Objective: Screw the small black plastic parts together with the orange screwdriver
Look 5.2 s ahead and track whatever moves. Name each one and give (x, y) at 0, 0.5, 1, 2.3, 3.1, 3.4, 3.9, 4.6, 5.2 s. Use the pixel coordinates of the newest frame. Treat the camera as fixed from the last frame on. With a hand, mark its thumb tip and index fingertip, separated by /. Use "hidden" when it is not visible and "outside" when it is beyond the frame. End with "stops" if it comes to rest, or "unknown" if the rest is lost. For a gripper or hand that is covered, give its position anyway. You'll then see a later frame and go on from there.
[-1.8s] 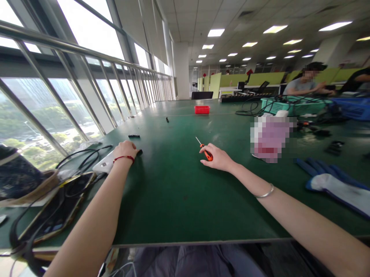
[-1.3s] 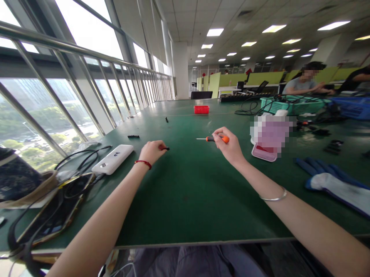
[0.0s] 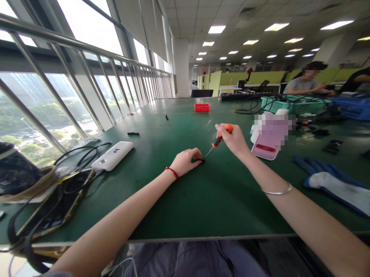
orange and black screwdriver: (219, 141) (207, 136) stops
right hand: (216, 126)/(220, 139) (202, 119)/(206, 130) (204, 124)/(206, 127) (204, 127)/(207, 128) (203, 125)/(206, 129) (202, 125)/(206, 130) (202, 126)/(205, 128) stops

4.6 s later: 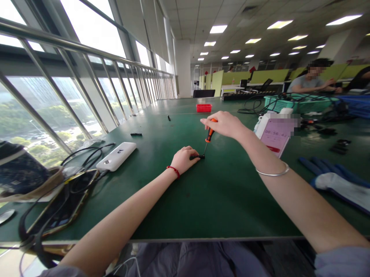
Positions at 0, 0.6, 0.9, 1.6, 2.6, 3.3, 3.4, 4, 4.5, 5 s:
orange and black screwdriver: (209, 135) (209, 135) (209, 135) (208, 136) (208, 137) (207, 134) (205, 136) (203, 138) stops
right hand: (204, 124)/(207, 129) (206, 127)/(206, 127) (206, 127)/(206, 125) (204, 127)/(207, 129) (204, 128)/(205, 129) (205, 123)/(206, 128) (203, 124)/(204, 129) (201, 127)/(203, 130) (197, 131)/(197, 126) (193, 128)/(200, 131)

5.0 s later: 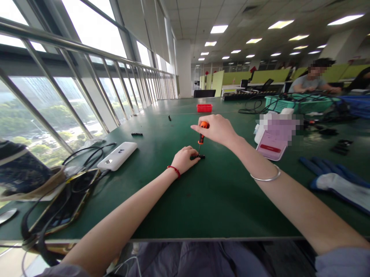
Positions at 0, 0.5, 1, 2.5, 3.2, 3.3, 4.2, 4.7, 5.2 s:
orange and black screwdriver: (202, 138) (203, 137) (200, 135) (203, 148) (205, 152) stops
right hand: (194, 128)/(200, 131) (198, 129)/(199, 126) (196, 126)/(200, 128) (206, 150)/(200, 148) (202, 156)/(202, 154) (202, 156)/(202, 154) (202, 158)/(203, 157) stops

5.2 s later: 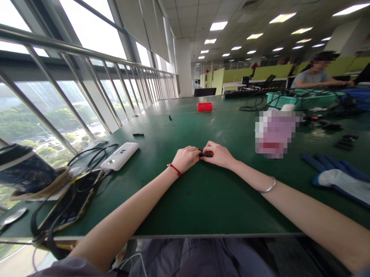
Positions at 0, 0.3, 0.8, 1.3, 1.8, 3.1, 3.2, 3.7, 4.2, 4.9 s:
orange and black screwdriver: (204, 153) (204, 153) (204, 153) (204, 153) (204, 153) (210, 138) (214, 141) (207, 150) (207, 148) (207, 151)
right hand: (201, 158)/(204, 157) (201, 157)/(203, 156) (203, 154)/(203, 154) (203, 153)/(203, 156) (202, 157)/(202, 156) (211, 143)/(209, 139) (213, 139)/(215, 141) (206, 148)/(209, 150) (206, 149)/(207, 137) (203, 151)/(203, 149)

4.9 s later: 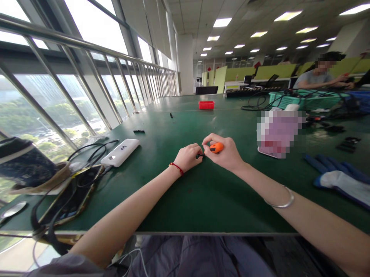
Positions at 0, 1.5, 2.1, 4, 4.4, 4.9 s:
orange and black screwdriver: (212, 148) (207, 153) (209, 152) (214, 150) (214, 150) (225, 139)
small black plastic part: (200, 155) (196, 152) (196, 153) (145, 145) (145, 145) (166, 143)
left hand: (200, 157)/(200, 156) (195, 154)/(196, 152) (197, 156)/(197, 156) (145, 143)/(142, 144) (146, 144)/(142, 142) (168, 146)/(167, 145)
right hand: (206, 149)/(205, 147) (205, 152)/(205, 153) (205, 152)/(204, 150) (209, 150)/(210, 151) (209, 150)/(210, 151) (219, 131)/(221, 137)

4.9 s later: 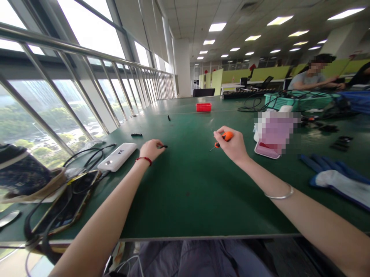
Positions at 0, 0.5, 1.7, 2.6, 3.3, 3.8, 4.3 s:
orange and black screwdriver: (221, 142) (217, 143) (213, 141) (214, 147) stops
small black plastic part: (163, 146) (196, 155) stops
left hand: (166, 149)/(164, 149) (197, 158)/(197, 158) stops
right hand: (215, 133)/(218, 140) (217, 136)/(222, 140) (213, 138)/(216, 131) (211, 139)/(212, 134) (212, 138)/(213, 143) (217, 135)/(217, 143) (214, 136)/(215, 141)

